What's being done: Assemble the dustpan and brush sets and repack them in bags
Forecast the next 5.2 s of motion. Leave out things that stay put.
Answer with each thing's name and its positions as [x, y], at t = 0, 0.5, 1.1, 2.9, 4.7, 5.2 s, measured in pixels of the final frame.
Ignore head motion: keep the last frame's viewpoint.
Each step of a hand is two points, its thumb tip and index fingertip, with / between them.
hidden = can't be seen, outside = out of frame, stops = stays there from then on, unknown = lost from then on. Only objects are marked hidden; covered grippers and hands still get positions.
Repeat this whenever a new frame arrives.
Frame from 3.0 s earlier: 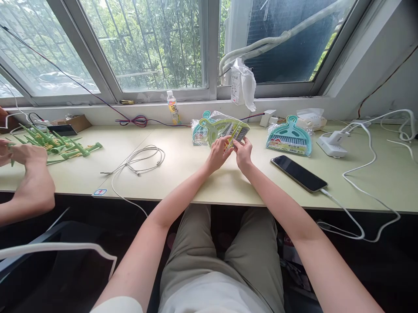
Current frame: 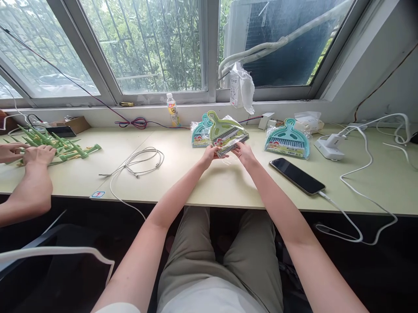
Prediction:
bagged green dustpan and brush set: [227, 135] [210, 135] [218, 144] [213, 143] [199, 130] [204, 151]
teal dustpan: [288, 140] [288, 140] [288, 140] [288, 140] hidden [259, 105]
teal hand brush: [288, 141] [288, 141] [288, 141] [288, 141] hidden [258, 107]
colorful paper label card: [285, 150] [285, 150] [285, 150] [285, 150] hidden [256, 118]
clear plastic bag: [287, 143] [287, 143] [287, 143] [287, 143] hidden [259, 108]
left hand: [221, 148]/[222, 144] [204, 146]/[206, 141] [211, 149]/[215, 149] [199, 147]/[193, 139] [207, 150]/[211, 144] [200, 148]/[203, 139]
right hand: [235, 139]/[235, 139] [236, 142]/[231, 140] [236, 140]/[234, 142] [234, 149]/[237, 144] unknown

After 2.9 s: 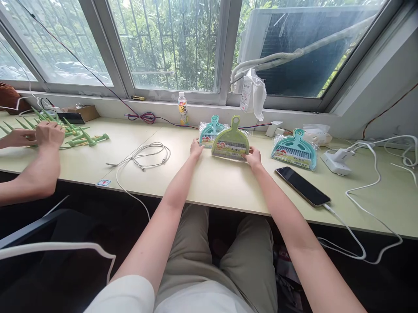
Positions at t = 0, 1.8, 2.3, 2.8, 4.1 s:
bagged green dustpan and brush set: [231, 143] [219, 129] [222, 150] stops
teal dustpan: [295, 149] hidden [272, 112] [231, 136] [230, 138]
teal hand brush: [295, 150] hidden [271, 114] [231, 137] [231, 138]
colorful paper label card: [292, 158] hidden [267, 125] [230, 147] [237, 144]
clear plastic bag: [295, 151] hidden [271, 115] [230, 138] [226, 135]
left hand: [206, 147]/[200, 139] [214, 152]/[218, 146] [207, 149]/[211, 140] [218, 135]/[218, 135] [210, 128]/[213, 135]

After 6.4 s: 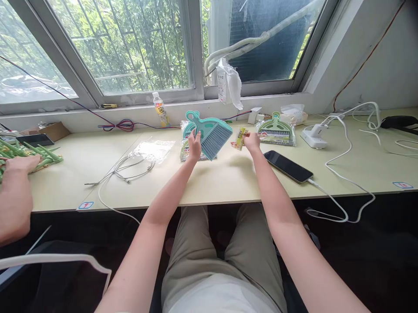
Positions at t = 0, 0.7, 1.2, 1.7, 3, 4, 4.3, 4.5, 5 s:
teal dustpan: [211, 136] [216, 143] [194, 127] [210, 146] [224, 155] [228, 160] [226, 151] [213, 135] [213, 137]
teal hand brush: [213, 137] [217, 145] [250, 131] [217, 147] [224, 155] [228, 160] [228, 151] [216, 135] [215, 137]
colorful paper label card: [240, 139] [252, 145] [252, 145] [252, 145] [252, 145] [252, 145] [245, 149] [243, 151] [238, 134]
left hand: [200, 129]/[201, 125] [214, 134]/[214, 128] [173, 124]/[181, 126] [211, 130]/[210, 138] [222, 141]/[215, 149] [223, 141]/[219, 148] [218, 140]/[216, 143] [207, 134]/[206, 136] [207, 137]/[205, 139]
right hand: [239, 137]/[239, 138] [215, 136]/[217, 137] [251, 119]/[241, 123] [215, 136]/[222, 140] [220, 136]/[224, 136] [218, 143]/[221, 144] [241, 128]/[237, 129] [242, 148]/[242, 146] [239, 126]/[237, 119]

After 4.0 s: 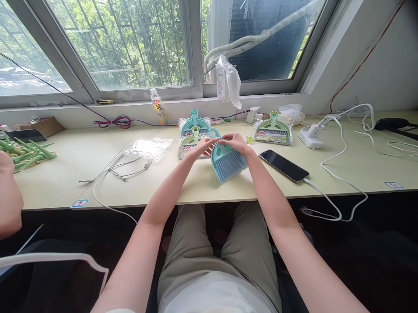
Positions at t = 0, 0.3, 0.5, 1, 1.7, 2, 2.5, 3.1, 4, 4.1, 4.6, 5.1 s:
teal dustpan: [226, 158] [225, 149] [212, 134] [212, 135] [216, 135] [218, 137] [221, 133] [218, 138] stops
teal hand brush: [227, 159] [226, 150] [215, 134] [214, 135] [218, 135] [219, 137] [223, 133] [219, 137] stops
colorful paper label card: [250, 141] [243, 147] [241, 149] [237, 132] [229, 138] [226, 141] [231, 137] [228, 139] [225, 142] stops
clear plastic bag: [151, 149] [151, 149] [151, 149] [151, 149] [151, 149] [151, 149] [151, 149] [147, 153] stops
left hand: [221, 140]/[217, 147] [216, 138]/[214, 142] [205, 132]/[204, 134] [206, 135]/[203, 137] [210, 135]/[206, 137] [209, 134]/[204, 138] [174, 128]/[179, 134] [167, 149]/[163, 147] [167, 155]/[166, 156] [165, 155]/[166, 155] [166, 145]/[161, 147] [168, 147]/[163, 152]
right hand: [216, 142]/[219, 143] [239, 126]/[236, 128] [241, 147]/[240, 145] [238, 125]/[236, 118] unknown

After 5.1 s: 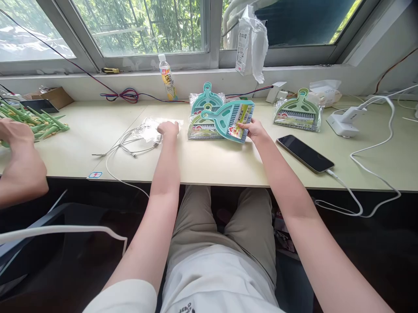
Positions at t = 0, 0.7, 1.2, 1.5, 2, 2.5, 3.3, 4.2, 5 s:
teal dustpan: [232, 120] [233, 120] [242, 110] [233, 121] [233, 116] [230, 116] [237, 103] [239, 103] [241, 109]
teal hand brush: [233, 119] [235, 119] [243, 109] [235, 120] [234, 115] [232, 115] [238, 104] [240, 103] [241, 109]
colorful paper label card: [242, 121] [243, 121] [250, 113] [242, 122] [244, 117] [240, 118] [244, 111] [245, 110] [242, 121]
clear plastic bag: [153, 130] [148, 83] [192, 103] [198, 106] [200, 102] [207, 104] [212, 89] [242, 87] [246, 98]
left hand: [176, 124]/[172, 130] [175, 106]/[176, 107] [198, 117]/[198, 123] [201, 115]/[201, 122] [204, 113]/[204, 117] [205, 115]/[206, 116] [204, 98]/[197, 95] [234, 118]/[230, 109] [235, 125]/[234, 111]
right hand: [234, 123]/[241, 116] [236, 124]/[243, 118] [243, 115]/[251, 112] [237, 124]/[243, 119] [238, 121]/[242, 114] [235, 121]/[241, 115] [240, 109]/[246, 111] [240, 110]/[244, 108] [255, 107]/[258, 110]

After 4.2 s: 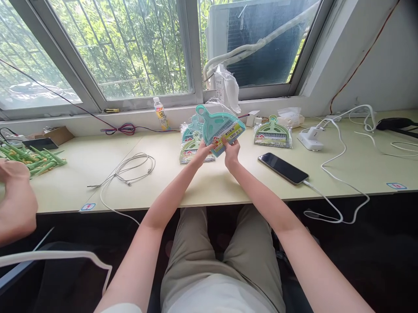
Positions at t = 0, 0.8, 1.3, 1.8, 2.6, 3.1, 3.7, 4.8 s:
teal dustpan: [221, 131] [224, 136] [221, 132] [223, 132] [225, 133] [224, 131] [228, 125] [217, 126]
teal hand brush: [222, 131] [224, 136] [221, 132] [224, 132] [225, 133] [225, 131] [229, 126] [217, 127]
colorful paper label card: [227, 136] [227, 145] [226, 138] [229, 137] [231, 137] [230, 137] [234, 134] [221, 135]
clear plastic bag: [218, 123] [223, 129] [219, 125] [220, 127] [223, 128] [222, 127] [228, 125] [218, 128]
left hand: [219, 144]/[215, 137] [220, 150]/[218, 138] [220, 149]/[215, 137] [219, 138]/[201, 129] [223, 143]/[221, 148] [219, 141]/[213, 135] [225, 144]/[227, 141] unknown
right hand: [223, 137]/[226, 134] [236, 133]/[239, 135] [227, 136]/[233, 133] [230, 136]/[237, 133] [229, 137]/[237, 136] [229, 136]/[237, 133] [235, 133]/[240, 128] [221, 136]/[226, 132]

